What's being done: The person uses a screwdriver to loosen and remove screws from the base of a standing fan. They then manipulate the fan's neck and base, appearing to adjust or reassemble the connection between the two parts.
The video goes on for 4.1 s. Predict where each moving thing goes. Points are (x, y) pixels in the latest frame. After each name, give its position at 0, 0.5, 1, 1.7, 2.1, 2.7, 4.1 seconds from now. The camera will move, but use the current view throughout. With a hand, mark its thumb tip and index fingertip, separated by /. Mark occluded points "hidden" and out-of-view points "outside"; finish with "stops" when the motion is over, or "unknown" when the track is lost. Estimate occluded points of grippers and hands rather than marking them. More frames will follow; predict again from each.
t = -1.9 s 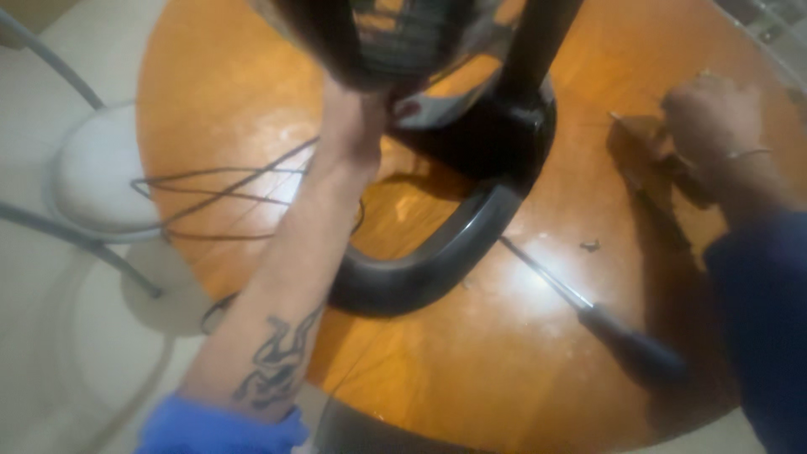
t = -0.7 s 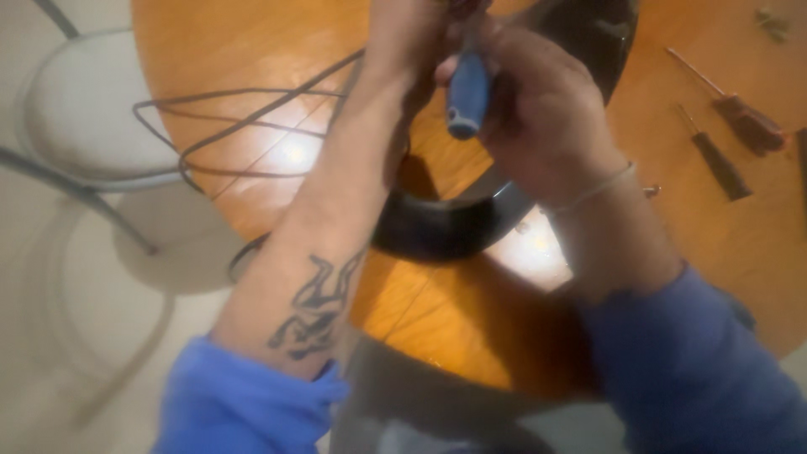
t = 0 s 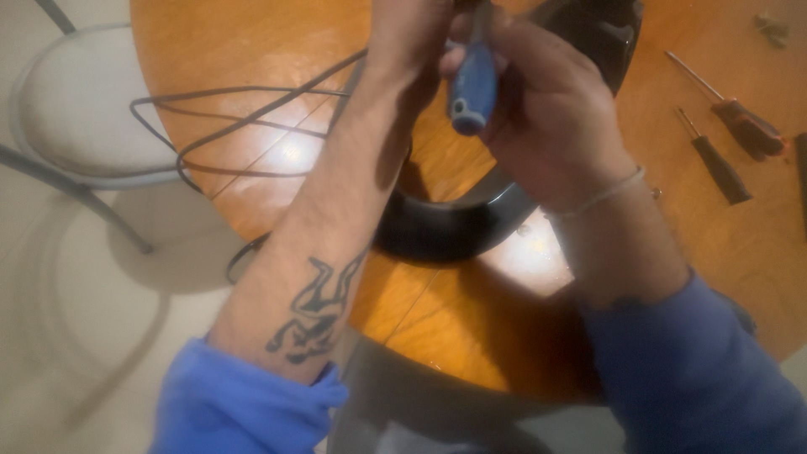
blue-handled screwdriver: (477, 66) (485, 59) (485, 46) (470, 57) (454, 60) (459, 64) (457, 78)
left hand: outside/(479, 0) outside outside outside outside outside outside
right hand: (511, 9)/(471, 18) (515, 4)/(470, 7) (525, 2)/(472, 4) outside/(470, 2) outside/(460, 10) outside/(465, 7) (477, 29)/(445, 60)

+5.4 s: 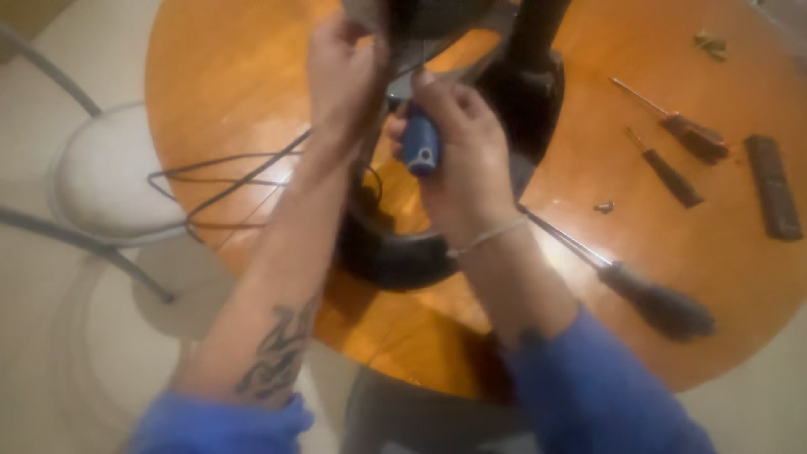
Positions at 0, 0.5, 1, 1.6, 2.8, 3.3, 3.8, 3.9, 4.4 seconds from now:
black fan with loop-shaped base: (456, 111) (486, 95) (487, 95) (455, 100) hidden hidden (465, 122) (466, 128) (451, 118)
blue-handled screwdriver: (420, 124) (428, 123) (431, 123) hidden hidden (491, 167) (471, 151) (470, 153) (431, 152)
left hand: (397, 6)/(399, 16) (457, 63)/outside (470, 57)/outside (464, 55)/outside unknown
right hand: (427, 73)/(424, 83) (445, 75)/(433, 73) (447, 73)/(437, 81) (502, 105)/(559, 49) unknown

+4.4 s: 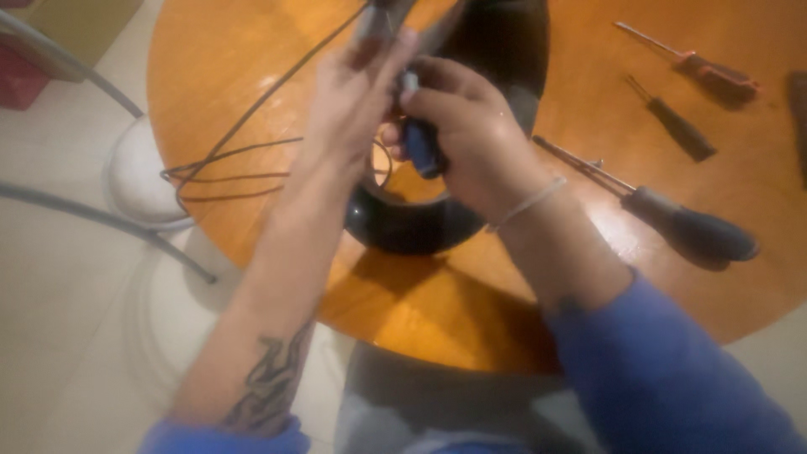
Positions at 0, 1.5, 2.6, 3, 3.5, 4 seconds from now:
blue-handled screwdriver: (415, 113) (419, 72) (405, 57) (400, 50) (392, 52) (406, 50)
left hand: (399, 39)/(405, 57) outside/(409, 19) outside/(410, 29) outside/(407, 31) outside/(404, 31) outside/(406, 31)
right hand: (411, 88)/(390, 55) (420, 79)/(395, 99) (409, 76)/(377, 93) (382, 75)/(377, 91) (405, 76)/(376, 99) (376, 77)/(389, 94)

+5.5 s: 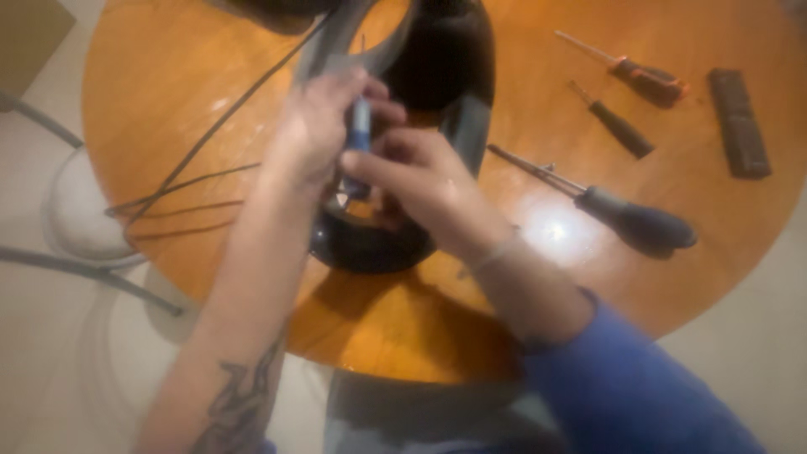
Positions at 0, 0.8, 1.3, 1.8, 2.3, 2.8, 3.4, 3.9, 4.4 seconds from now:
blue-handled screwdriver: (361, 136) (383, 152) (371, 193) stops
orange and black screwdriver: (629, 72) (650, 63) (557, 140) (379, 147) (368, 132) (370, 129) (363, 126) (339, 129) (340, 126)
left hand: (353, 61)/(374, 81) (393, 118)/(376, 119) (373, 86)/(360, 89) (335, 28)/outside (346, 36)/outside (344, 40)/outside (347, 46)/(342, 44) (348, 39)/(336, 43) (356, 37)/(342, 49)
right hand: (353, 158)/(352, 166) (644, 59)/(667, 76) (560, 154)/(560, 152) (391, 141)/(389, 154) (374, 128)/(373, 141) (370, 121)/(369, 134) (357, 120)/(359, 129) (350, 140)/(326, 141) (339, 139)/(324, 146)

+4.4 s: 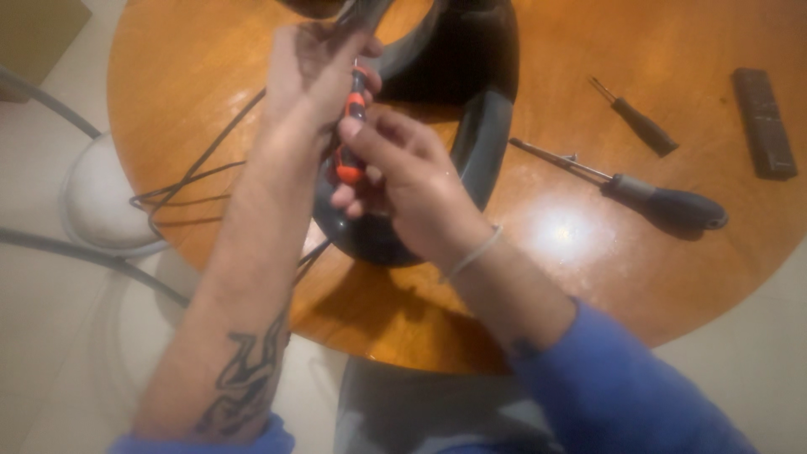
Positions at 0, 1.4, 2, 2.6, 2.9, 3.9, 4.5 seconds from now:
orange and black screwdriver: (357, 98) (368, 97) (375, 91) (485, 121) (673, 92) (635, 96) (648, 94)
small black screwdriver: (636, 119) (636, 119) (636, 119) (636, 119) (636, 119) (636, 119) (438, 72)
left hand: (367, 19)/(352, 33) (368, 4)/outside (373, 18)/outside outside outside outside outside
right hand: (351, 121)/(335, 129) (348, 121)/(358, 128) (367, 96)/(356, 120) (495, 144)/(480, 140) (664, 107)/(671, 118) (615, 112)/(648, 123) (415, 79)/(405, 100)

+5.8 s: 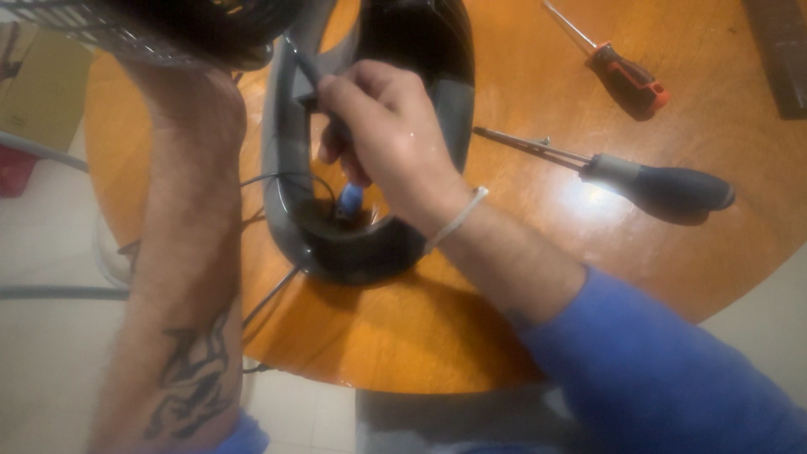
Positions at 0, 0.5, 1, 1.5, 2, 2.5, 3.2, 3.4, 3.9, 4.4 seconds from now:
black fan with loop-shaped base: (372, 76) (372, 76) (369, 76) (369, 75) (372, 74) (372, 73) (373, 69) (372, 73) (361, 79) (355, 88)
small black screwdriver: (315, 83) (311, 78) (299, 75) (291, 74) (296, 100) (307, 88) (307, 86) (304, 104) (287, 110) (285, 98)
left hand: (111, 11)/outside (111, 10)/outside (110, 13)/outside (128, 12)/outside (126, 11)/outside (118, 6)/outside (126, 7)/outside outside (211, 64)/(251, 46) (317, 128)/(329, 139)
right hand: (331, 81)/(318, 101) (332, 75)/(315, 99) (308, 79)/(303, 102) (302, 60)/(304, 83) (303, 76)/(298, 97) (322, 52)/(305, 92) (313, 49)/(301, 84) (301, 57)/(294, 79) (295, 51)/(295, 82) (291, 51)/(296, 71)

